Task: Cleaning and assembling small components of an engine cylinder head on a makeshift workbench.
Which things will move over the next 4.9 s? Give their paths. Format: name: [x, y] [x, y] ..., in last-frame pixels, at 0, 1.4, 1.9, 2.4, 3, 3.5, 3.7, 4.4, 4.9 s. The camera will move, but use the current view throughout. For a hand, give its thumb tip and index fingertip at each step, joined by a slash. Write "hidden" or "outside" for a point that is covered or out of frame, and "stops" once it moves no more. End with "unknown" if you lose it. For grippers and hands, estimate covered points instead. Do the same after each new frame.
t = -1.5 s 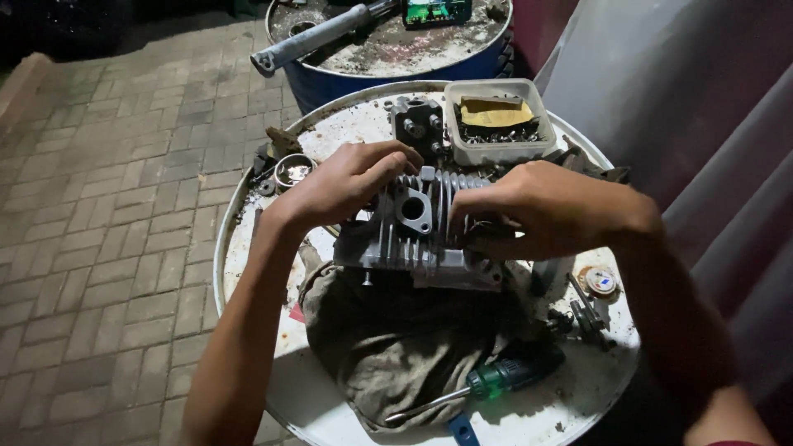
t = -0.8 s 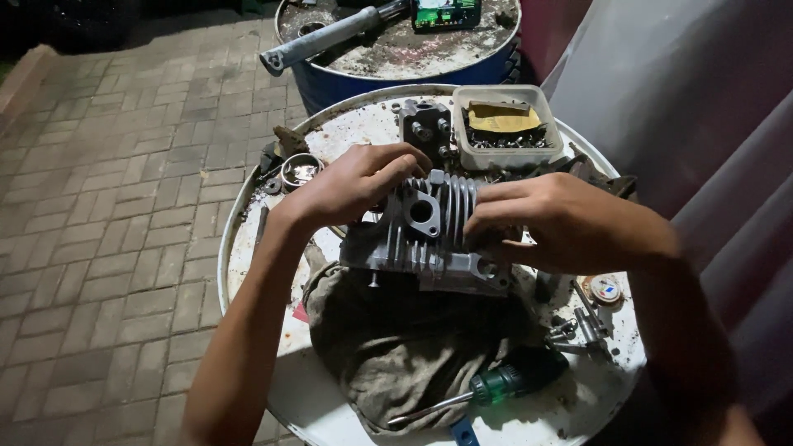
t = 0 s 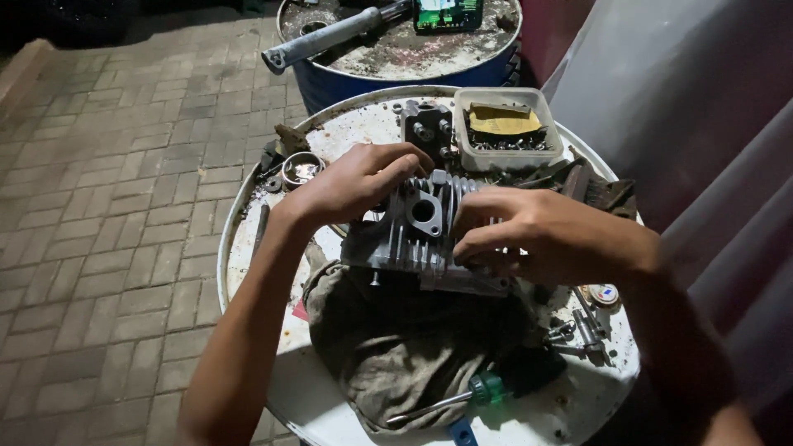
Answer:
right hand: [484, 264]/[454, 260] [478, 249]/[456, 249] [493, 256]/[459, 268] [485, 244]/[458, 254] [500, 261]/[461, 277] [495, 258]/[462, 269] [482, 259]/[460, 265] [488, 237]/[459, 247] [480, 262]/[458, 275]

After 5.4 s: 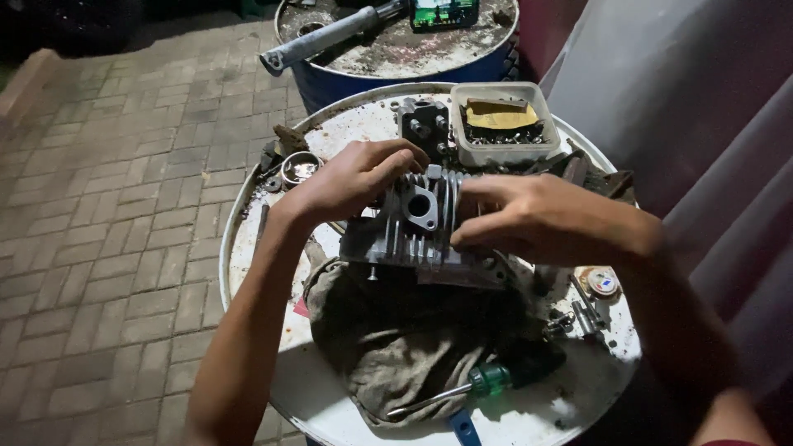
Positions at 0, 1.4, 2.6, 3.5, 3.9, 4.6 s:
small dark piece of sandpaper: hidden hidden hidden [487, 224] [491, 261] [480, 271]
right hand: [477, 236]/[452, 243] [499, 242]/[435, 252] [496, 238]/[439, 249] [484, 239]/[452, 224] [506, 282]/[476, 256] [489, 283]/[479, 274]

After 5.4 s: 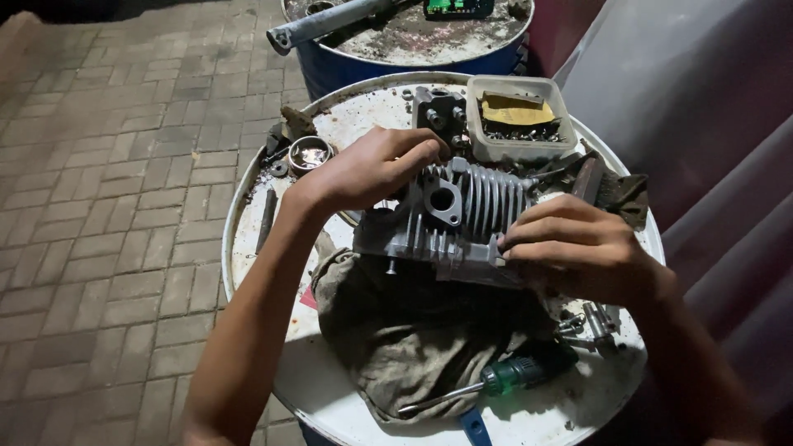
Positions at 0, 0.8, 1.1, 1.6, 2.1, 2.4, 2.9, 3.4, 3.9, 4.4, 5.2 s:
small dark piece of sandpaper: [511, 263] hidden hidden [508, 257] [501, 272] [497, 277] [501, 262] [497, 280] [506, 257] [497, 278] [502, 264]
right hand: [522, 272]/[510, 260] [513, 280]/[503, 282] [505, 282]/[497, 285] [507, 253]/[501, 251] [501, 286]/[497, 283] [498, 291]/[491, 288] [496, 262]/[498, 264] [495, 292]/[490, 289] [505, 259]/[501, 252] [490, 282]/[485, 283] [494, 260]/[489, 259]

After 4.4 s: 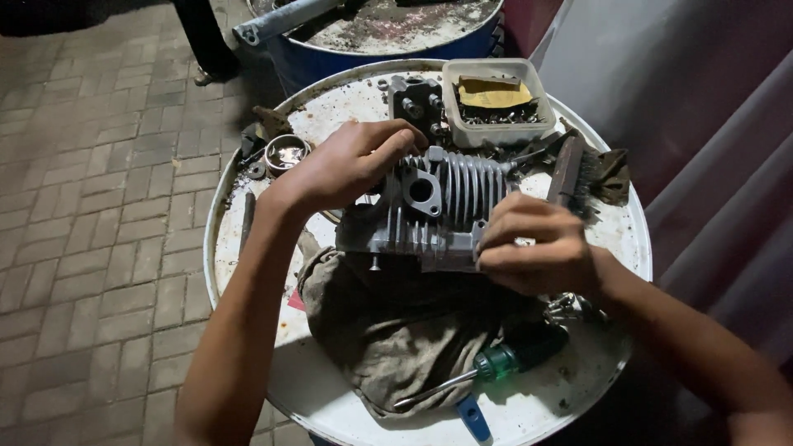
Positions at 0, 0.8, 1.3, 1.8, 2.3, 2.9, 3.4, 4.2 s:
small dark piece of sandpaper: [484, 265] [489, 251] [478, 271] [488, 248] [479, 269] [488, 256] [491, 259] [492, 252]
left hand: [413, 131]/[425, 149] [416, 131]/[425, 156] [414, 136]/[417, 164] [415, 134]/[419, 159] [416, 132]/[418, 157] [414, 134]/[428, 149] stops
right hand: [478, 270]/[472, 271] [481, 247]/[475, 247] [474, 276]/[464, 281] [481, 249]/[473, 245] [479, 276]/[467, 277] [492, 251]/[484, 253] [485, 258]/[479, 259] [487, 248]/[479, 250]

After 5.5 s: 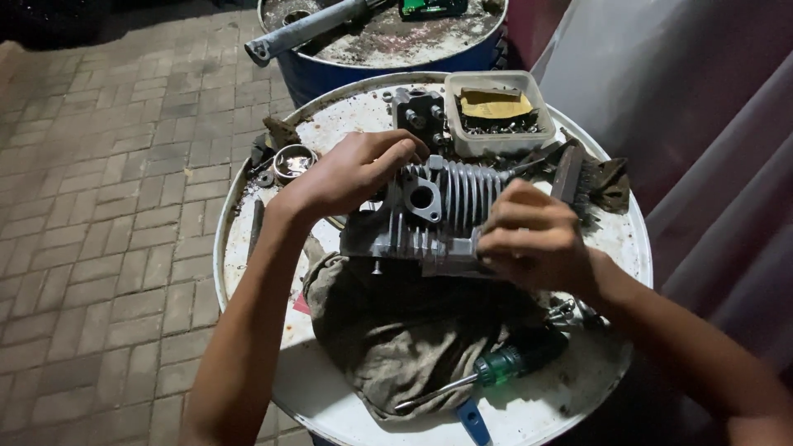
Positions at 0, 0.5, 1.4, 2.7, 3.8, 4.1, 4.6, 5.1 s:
right hand: [478, 258]/[475, 256] [490, 280]/[482, 278] [482, 266]/[472, 251] [489, 263]/[481, 266] [492, 269]/[482, 274] [492, 257]/[486, 260] [488, 256]/[483, 254] [491, 257]/[480, 257]

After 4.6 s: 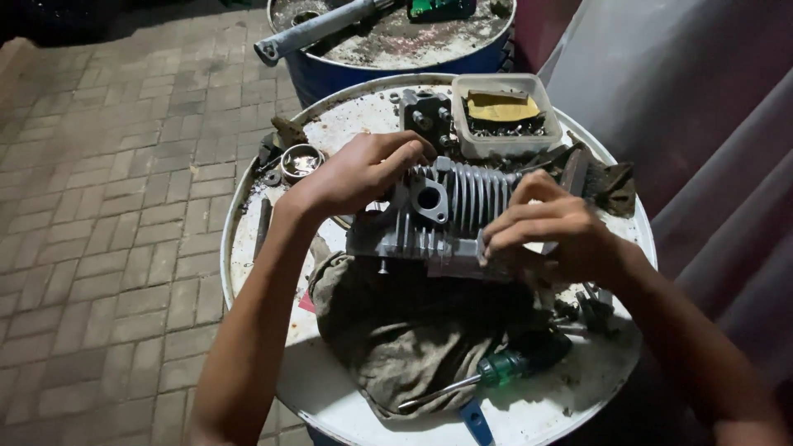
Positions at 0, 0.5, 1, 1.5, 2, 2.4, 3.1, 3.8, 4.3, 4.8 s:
small dark piece of sandpaper: [494, 255] [492, 250] [491, 270] [495, 250] [490, 271] [483, 281] [495, 254] [493, 270] [499, 259] [487, 282]
left hand: [421, 141]/[432, 159] [423, 143]/[431, 159] [422, 144]/[429, 162] [422, 143]/[430, 162] [424, 141]/[419, 170] [424, 142]/[416, 172] [423, 141]/[427, 166] [421, 142]/[420, 171] [425, 141]/[422, 170] [424, 142]/[427, 165]
right hand: [495, 257]/[491, 256] [498, 259]/[487, 258] [498, 287]/[485, 270] [497, 265]/[493, 245] [493, 287]/[486, 272] [486, 288]/[472, 284] [494, 257]/[490, 253] [491, 274]/[483, 271] [494, 262]/[491, 258] [490, 284]/[478, 284]

